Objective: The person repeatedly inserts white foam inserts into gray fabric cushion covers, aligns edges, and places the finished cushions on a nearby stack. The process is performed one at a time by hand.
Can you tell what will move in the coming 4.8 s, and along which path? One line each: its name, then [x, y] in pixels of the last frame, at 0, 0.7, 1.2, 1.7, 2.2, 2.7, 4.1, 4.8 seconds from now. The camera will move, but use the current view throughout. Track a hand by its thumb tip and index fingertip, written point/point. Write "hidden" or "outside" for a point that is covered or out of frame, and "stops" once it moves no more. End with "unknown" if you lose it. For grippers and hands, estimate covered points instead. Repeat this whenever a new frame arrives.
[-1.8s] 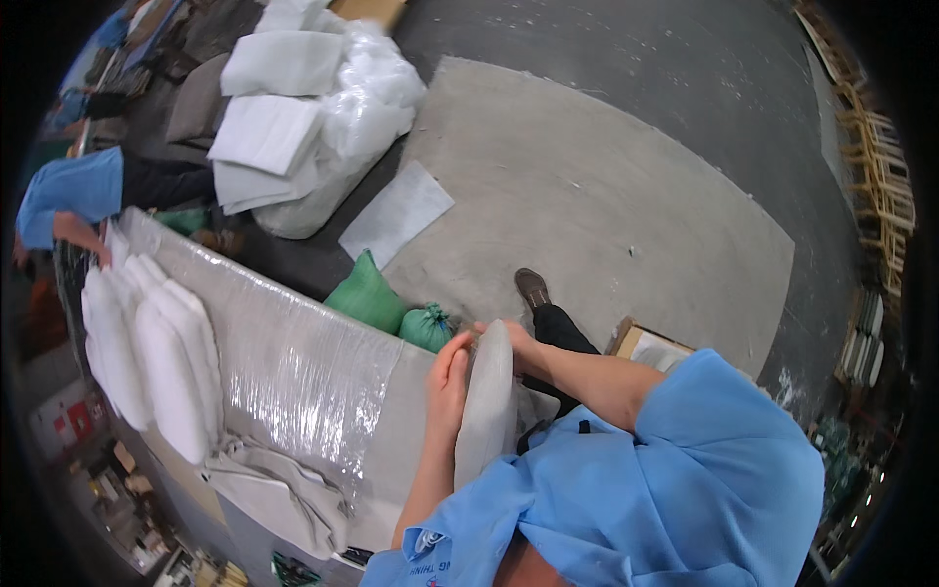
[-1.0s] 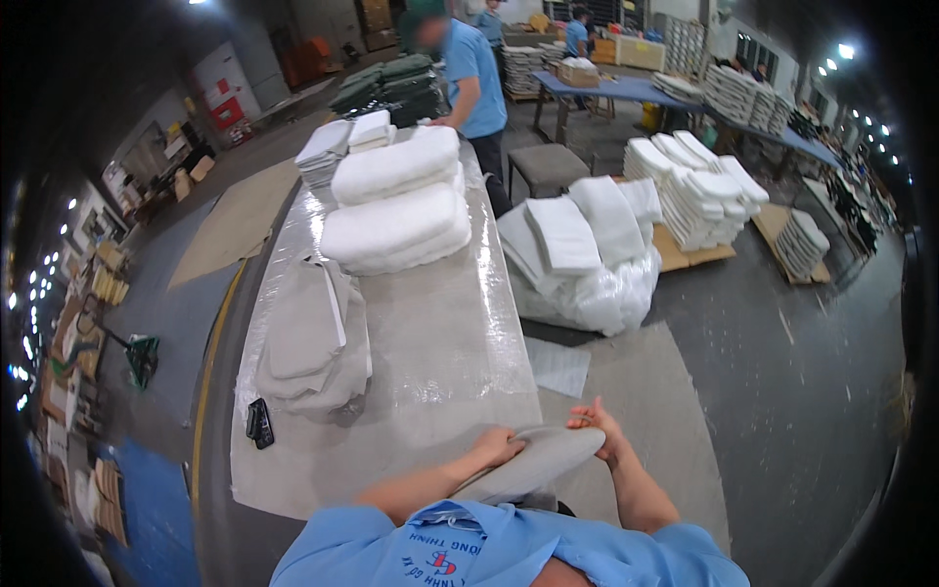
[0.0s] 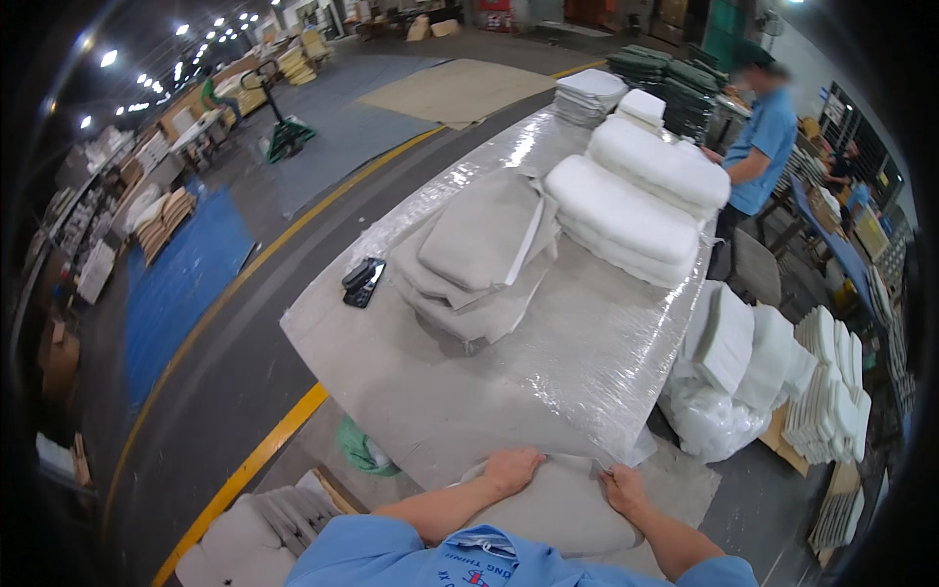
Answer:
gray fabric-covered cushion with foam insert: [555, 508] [539, 515] [533, 521] [525, 528] [600, 462] [594, 470] [585, 443] [587, 433]
left hand: [546, 456]/[533, 461] [497, 461]/[493, 460] [421, 493]/[419, 494] [438, 490]/[427, 502] [515, 422]/[524, 398] [512, 387]/[533, 374] [631, 381]/[637, 355] [646, 355]/[651, 344]
right hand: [598, 473]/[607, 477] [600, 476]/[611, 480] [635, 505]/[626, 515] [614, 486]/[610, 509] [712, 474]/[683, 460] [703, 497]/[682, 484] [670, 341]/[639, 350] [671, 342]/[657, 339]

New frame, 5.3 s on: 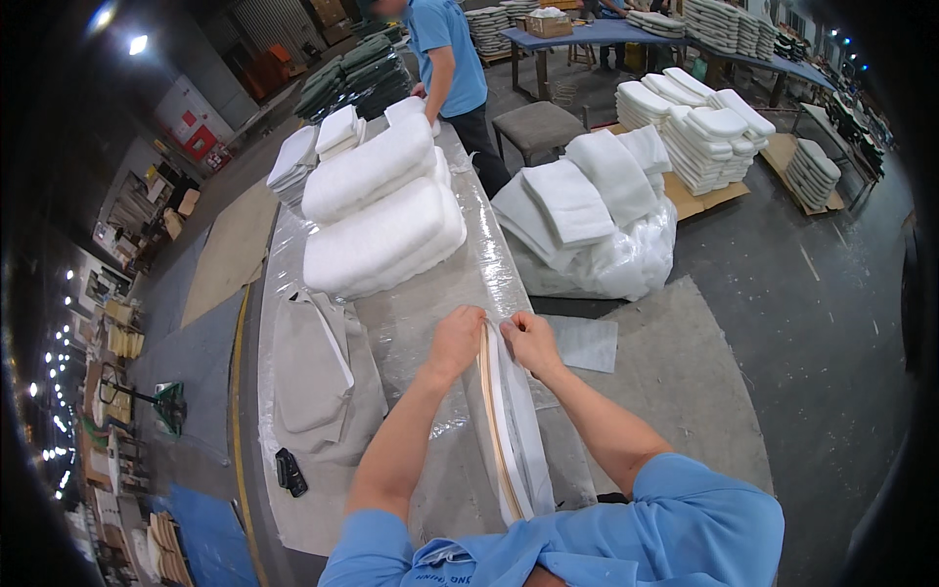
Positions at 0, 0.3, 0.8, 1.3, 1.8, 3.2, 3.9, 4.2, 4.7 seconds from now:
gray fabric-covered cushion with foam insert: [508, 426] [504, 426] [501, 436] [485, 418] [476, 480] [490, 510] [527, 441] [534, 433] [534, 444]
left hand: [481, 318]/[482, 314] [476, 324]/[481, 315] [465, 336]/[466, 333] [433, 312]/[449, 304] [471, 495]/[416, 413] [431, 576]/[432, 563] [509, 463]/[511, 447] [498, 350]/[490, 341] [480, 323]/[487, 325]
right hand: [502, 322]/[507, 331] [501, 318]/[506, 330] [472, 332]/[478, 342] [481, 282]/[461, 298] [434, 394]/[423, 388] [482, 381]/[479, 407] [488, 333]/[475, 323] [475, 319]/[473, 317] [487, 312]/[483, 315]

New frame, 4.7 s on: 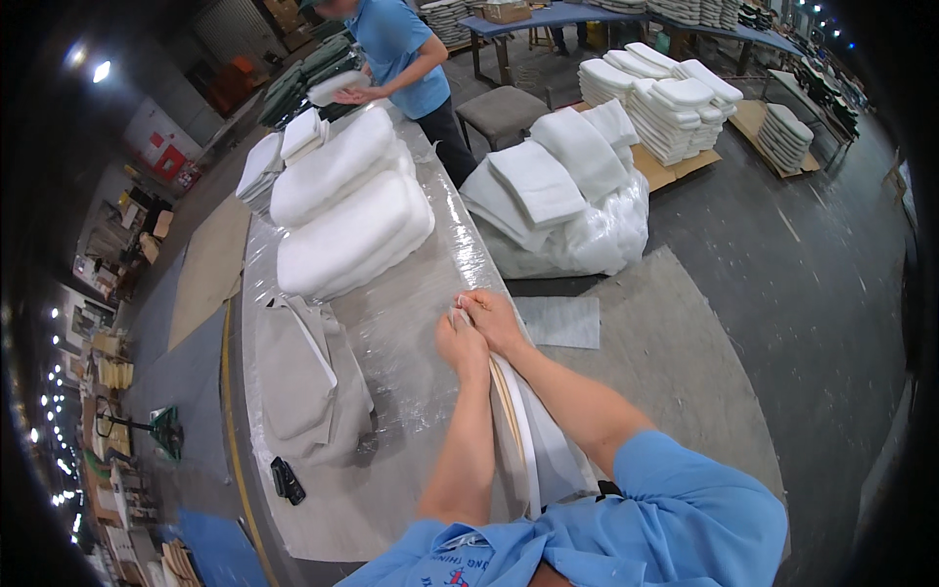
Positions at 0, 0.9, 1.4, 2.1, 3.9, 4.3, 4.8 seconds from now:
gray fabric-covered cushion with foam insert: [522, 426] [513, 401] [524, 400] [501, 411] [502, 413] [495, 416] [500, 405]
left hand: [453, 309]/[461, 311] [427, 306]/[448, 302] [467, 279]/[473, 271] [434, 289]/[453, 281] [422, 295]/[447, 295] [416, 281]/[435, 284] [455, 330]/[455, 317]
right hand: [460, 298]/[457, 301] [471, 246]/[453, 268] [481, 256]/[463, 259] [465, 320]/[455, 302] [428, 272]/[419, 274] [432, 290]/[433, 279] [455, 321]/[442, 310]

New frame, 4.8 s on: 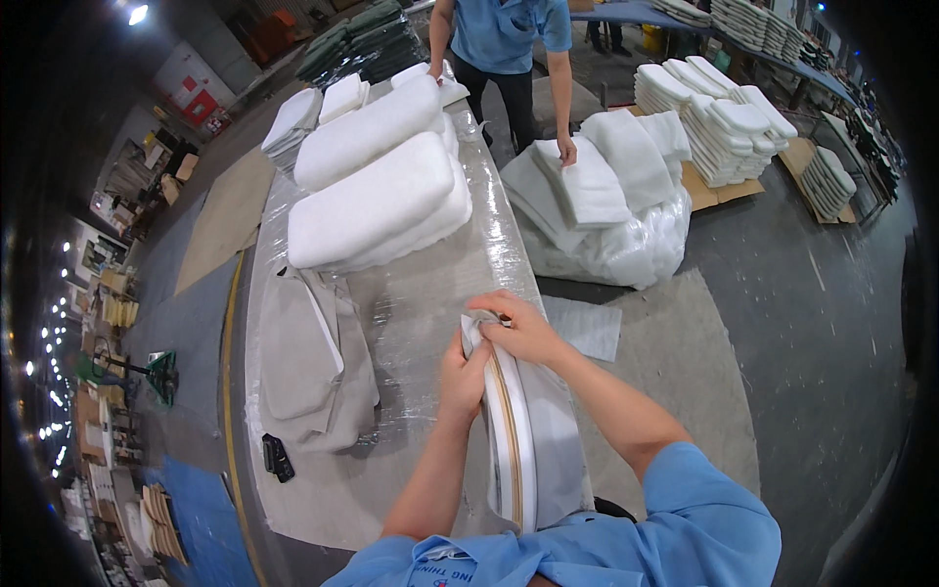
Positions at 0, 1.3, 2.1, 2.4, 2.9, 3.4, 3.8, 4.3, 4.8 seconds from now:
gray fabric-covered cushion with foam insert: [518, 426] [522, 451] [543, 494] [545, 493] [538, 484] [535, 486] [537, 493] [540, 421] [536, 504]
left hand: [484, 337]/[484, 320] [393, 499]/[400, 488] [499, 467]/[486, 458] [492, 455]/[484, 466] [477, 468]/[468, 473] [459, 476]/[451, 485] [447, 514]/[442, 511] [447, 501]/[480, 493] [485, 492]/[479, 488]
right hand: [485, 327]/[473, 312] [638, 365]/[612, 374] [559, 423]/[564, 418] [556, 415]/[561, 412] [555, 410]/[557, 406] [555, 412]/[558, 404] [618, 438]/[620, 431] [601, 467]/[599, 403] [570, 531]/[526, 532]

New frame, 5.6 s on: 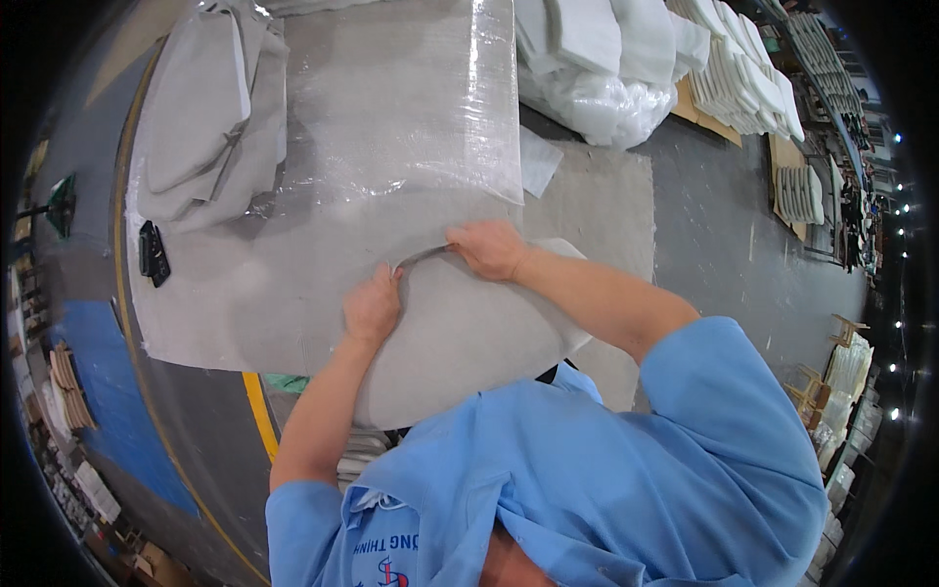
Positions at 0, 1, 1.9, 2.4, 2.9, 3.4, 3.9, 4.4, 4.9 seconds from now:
gray fabric-covered cushion with foam insert: [462, 330] [465, 318] [468, 323] [473, 327] [467, 316] [426, 273] [413, 226] [403, 239] [397, 254]
left hand: [400, 273]/[386, 282] [391, 281]/[381, 273] [368, 376]/[338, 351] [357, 345]/[340, 334] [337, 307]/[340, 309] [241, 226]/[276, 204] [246, 150]/[263, 132] [247, 144]/[263, 140] [263, 134]/[297, 130]
right hand: [450, 248]/[455, 244] [490, 236]/[486, 209] [561, 272]/[569, 243] [535, 247]/[551, 250] [529, 217]/[534, 225] [581, 260]/[553, 254] [569, 258]/[526, 255] [549, 259]/[500, 256] [518, 261]/[470, 293]

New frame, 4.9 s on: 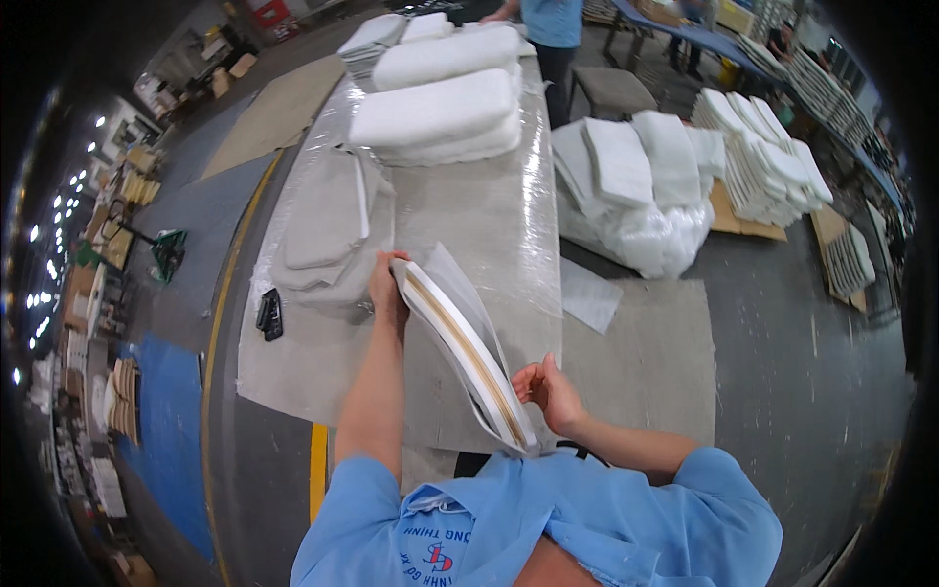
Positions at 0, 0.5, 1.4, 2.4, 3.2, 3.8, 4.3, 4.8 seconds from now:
gray fabric-covered cushion with foam insert: [467, 352] [465, 360] [471, 356] [461, 358] [490, 340] [477, 350] [480, 339] [501, 353]
left hand: [381, 250]/[403, 252] [381, 258]/[387, 250] [409, 228]/[412, 220] [442, 204]/[462, 221] [428, 236]/[439, 241] [364, 327]/[370, 331] [420, 432]/[421, 411] [479, 356]/[485, 328]
right hand: [550, 352]/[515, 377] [399, 205]/[391, 225] [408, 234]/[409, 218] [407, 270]/[408, 271] [533, 281]/[531, 264] [595, 335]/[567, 338] [584, 231]/[558, 243] [525, 283]/[562, 248]

